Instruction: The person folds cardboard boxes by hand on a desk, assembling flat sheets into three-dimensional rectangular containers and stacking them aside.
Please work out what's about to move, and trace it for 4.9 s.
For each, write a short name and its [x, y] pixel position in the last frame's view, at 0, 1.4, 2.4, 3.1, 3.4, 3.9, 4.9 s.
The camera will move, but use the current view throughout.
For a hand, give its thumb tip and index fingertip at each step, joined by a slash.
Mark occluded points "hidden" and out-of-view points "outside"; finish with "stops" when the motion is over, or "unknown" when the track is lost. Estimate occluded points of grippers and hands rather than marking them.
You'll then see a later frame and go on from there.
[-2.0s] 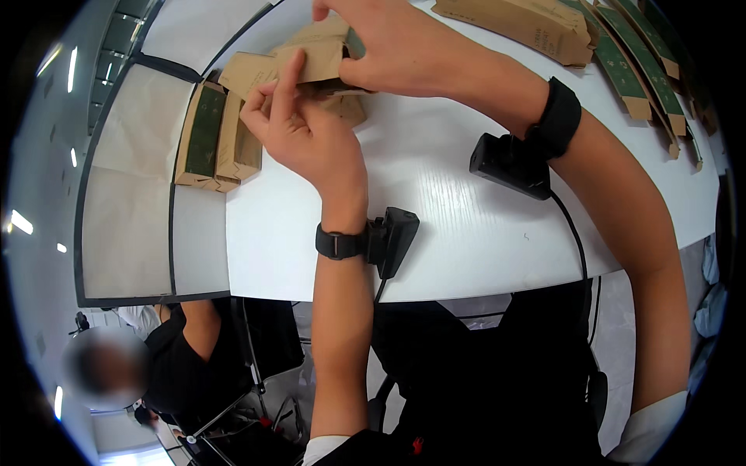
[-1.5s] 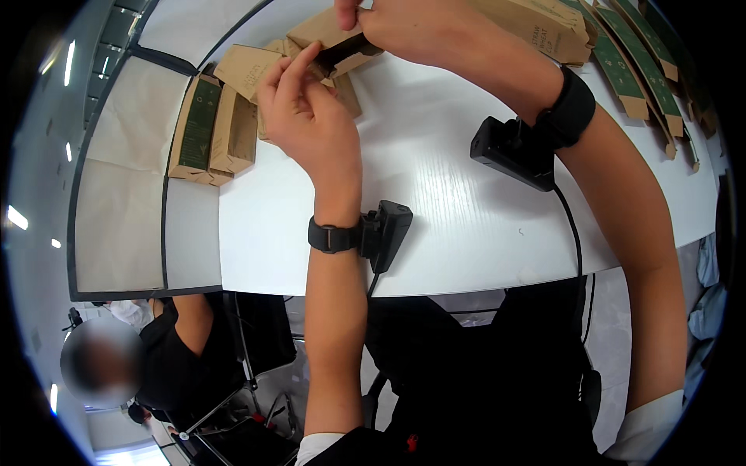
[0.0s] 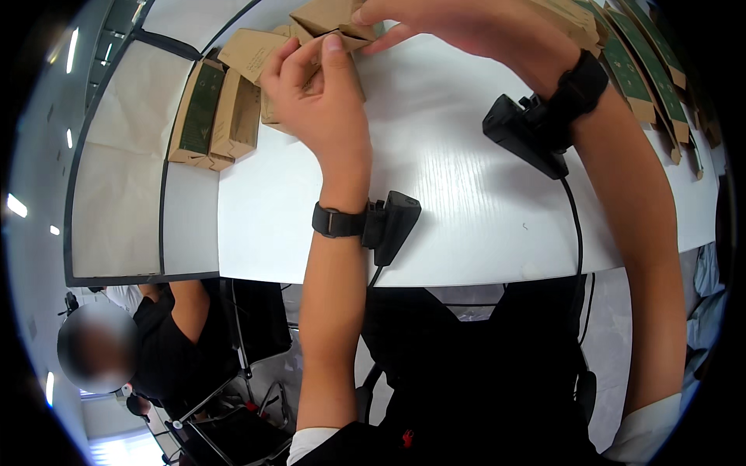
brown and green cardboard box: [332, 21] [316, 21] [320, 9] [304, 23] [315, 25] [307, 31] [327, 18]
left hand: [338, 40]/[334, 37] [319, 44]/[287, 43] [344, 39]/[275, 15] [309, 44]/[254, 22] [320, 42]/[264, 16] [335, 47]/[257, 16] [347, 41]/[296, 32]
right hand: [362, 21]/[325, 4] [332, 28]/outside [363, 37]/outside [347, 24]/outside [343, 11]/outside [365, 21]/outside [366, 23]/outside

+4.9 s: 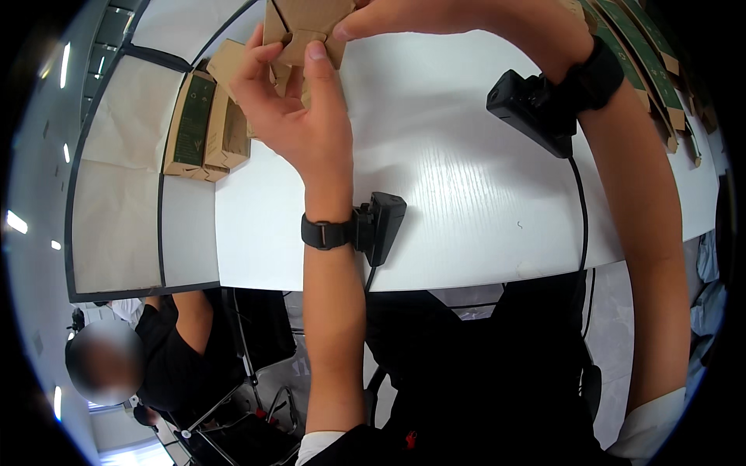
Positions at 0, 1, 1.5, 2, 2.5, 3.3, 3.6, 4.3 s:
brown and green cardboard box: [305, 28] [307, 25] [312, 27] [355, 33] [238, 95] [158, 308] hidden hidden
left hand: [327, 49]/[276, 44] [351, 52]/[264, 36] [361, 53]/[258, 32] [390, 49]/[320, 9] [272, 140]/[164, 181] [169, 317]/[170, 329] [182, 283]/[182, 272] [230, 145]/[208, 163]
right hand: [344, 30]/outside [389, 19]/outside [374, 19]/outside [412, 4]/outside [431, 13]/[420, 9] [446, 16]/[432, 18] [443, 16]/[430, 16] [443, 22]/[434, 23]

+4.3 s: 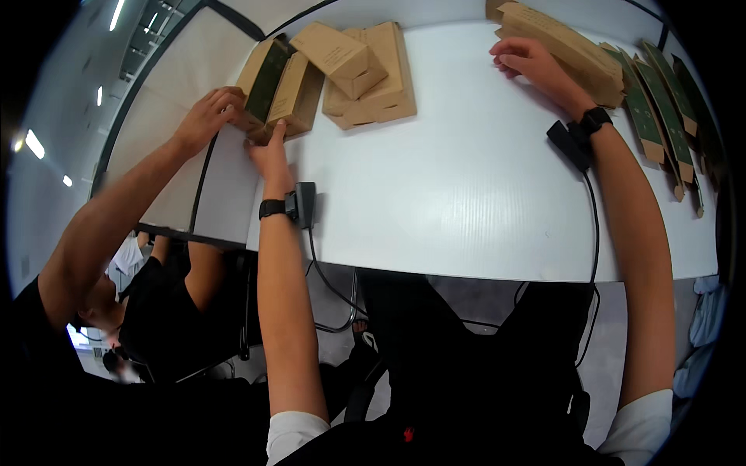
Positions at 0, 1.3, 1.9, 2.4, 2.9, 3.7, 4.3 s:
brown and green cardboard box: [296, 96] [271, 157] [289, 179] [308, 155] [262, 181] hidden hidden
brown and green cardboard box: hidden [234, 158] [230, 171] [258, 177] [258, 177] [258, 177] [333, 130]
left hand: [282, 121]/[252, 134] [264, 209]/[224, 191] [285, 245]/[230, 222] [312, 224]/[261, 204] [292, 242]/[230, 247] [171, 257]/[166, 252] [359, 168]/[323, 135]
right hand: [501, 57]/[493, 55] [494, 54]/[485, 55] [502, 53]/[494, 55] [501, 53]/[492, 54] [504, 54]/[497, 56] [516, 52]/[509, 54] [442, 76]/[423, 64]

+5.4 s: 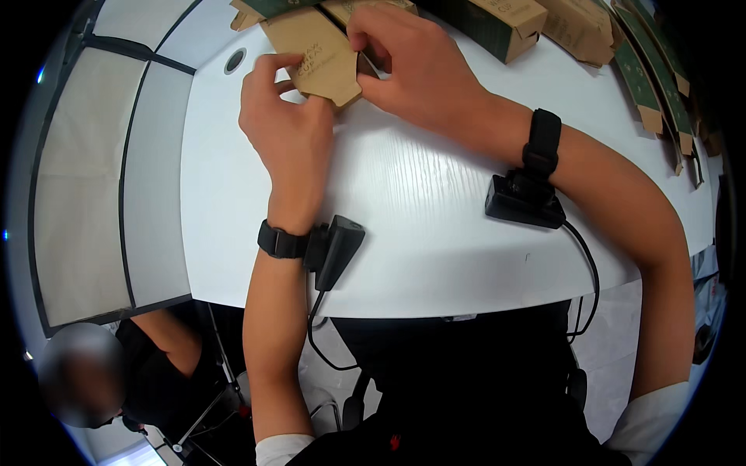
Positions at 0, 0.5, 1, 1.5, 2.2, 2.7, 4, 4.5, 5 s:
brown and green cardboard box: [315, 56] [326, 53] [323, 55] [327, 49] [303, 52] [314, 61] [313, 78] [309, 71] [233, 118]
left hand: [320, 78]/[299, 61] [328, 92]/[314, 63] [296, 101]/[296, 69] [325, 97]/[312, 74] [352, 94]/[343, 60] [315, 92]/[311, 69] [286, 104]/[267, 93] [323, 117]/[250, 59] [286, 152]/[227, 151]
right hand: [363, 72]/[370, 50] [379, 70]/[384, 51] [389, 65]/[390, 50] [375, 73]/[375, 51] [362, 57]/[346, 47] [352, 128]/[323, 92] [314, 91]/[280, 62] [332, 72]/[311, 16] [363, 151]/[293, 106]

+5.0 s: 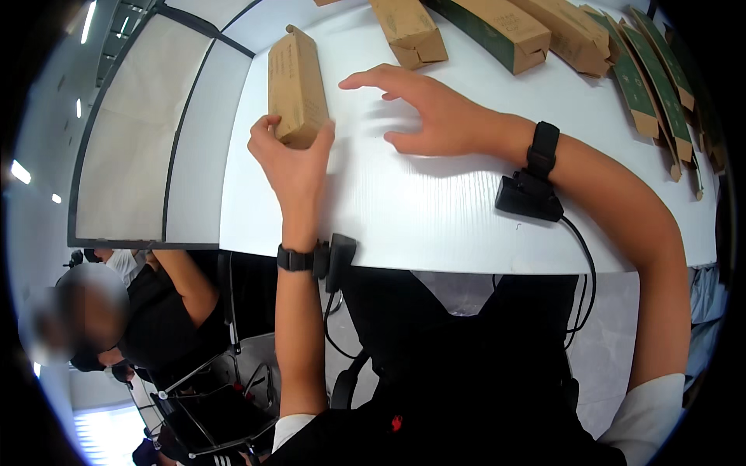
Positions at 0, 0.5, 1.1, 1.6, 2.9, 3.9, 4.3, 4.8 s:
brown and green cardboard box: [296, 89] [275, 112] [85, 268] [153, 246] hidden hidden hidden hidden
brown and green cardboard box: [408, 29] [408, 29] [408, 29] [408, 29] [408, 29] [408, 29] [408, 29] [359, 26]
left hand: [331, 127]/[282, 119] [278, 165]/[239, 146] [128, 286]/[124, 302] [159, 239]/[143, 239] [190, 229]/[183, 216] [151, 258]/[148, 251] [361, 51]/[324, 14] [360, 51]/[327, 33]
right hand: [394, 132]/[344, 88] [405, 131]/[364, 107] [415, 128]/[386, 118] [419, 131]/[399, 126] [414, 133]/[404, 130] [413, 135]/[406, 133] [397, 104]/[390, 96] [431, 53]/[438, 32]

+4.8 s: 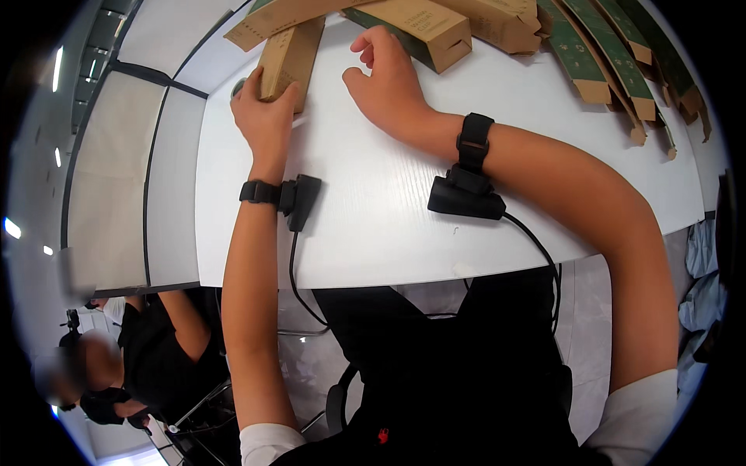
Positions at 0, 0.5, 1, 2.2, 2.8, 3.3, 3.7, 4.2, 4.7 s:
brown and green cardboard box: [289, 58] [169, 228] [102, 342] hidden hidden hidden hidden hidden hidden
open-ended brown and green cardboard box: [297, 14] [297, 14] [297, 14] [297, 14] [276, 75] [185, 151] stops
brown and green cardboard box: [417, 28] [417, 28] [417, 28] [417, 28] [417, 28] [417, 28] [368, 26] [209, 124] [203, 134]
flattened brown cardboard box: [495, 21] [495, 21] [495, 21] [495, 21] [495, 21] [495, 21] [495, 21] [495, 21] [441, 5]
left hand: [292, 82]/[261, 70] [186, 311]/[149, 306] [131, 366]/[124, 362] [155, 293]/[156, 284] [292, 83]/[262, 72] [241, 86]/[224, 59] [430, 37]/[405, 15] [227, 137]/[218, 122] [385, 86]/[374, 63]
right hand: [353, 72]/[358, 49] [357, 80]/[353, 65] [364, 78]/[358, 68] [355, 103]/[353, 101] [348, 101]/[343, 95] [340, 103]/[336, 91] [344, 139]/[343, 126] [335, 123]/[331, 118] [464, 25]/outside

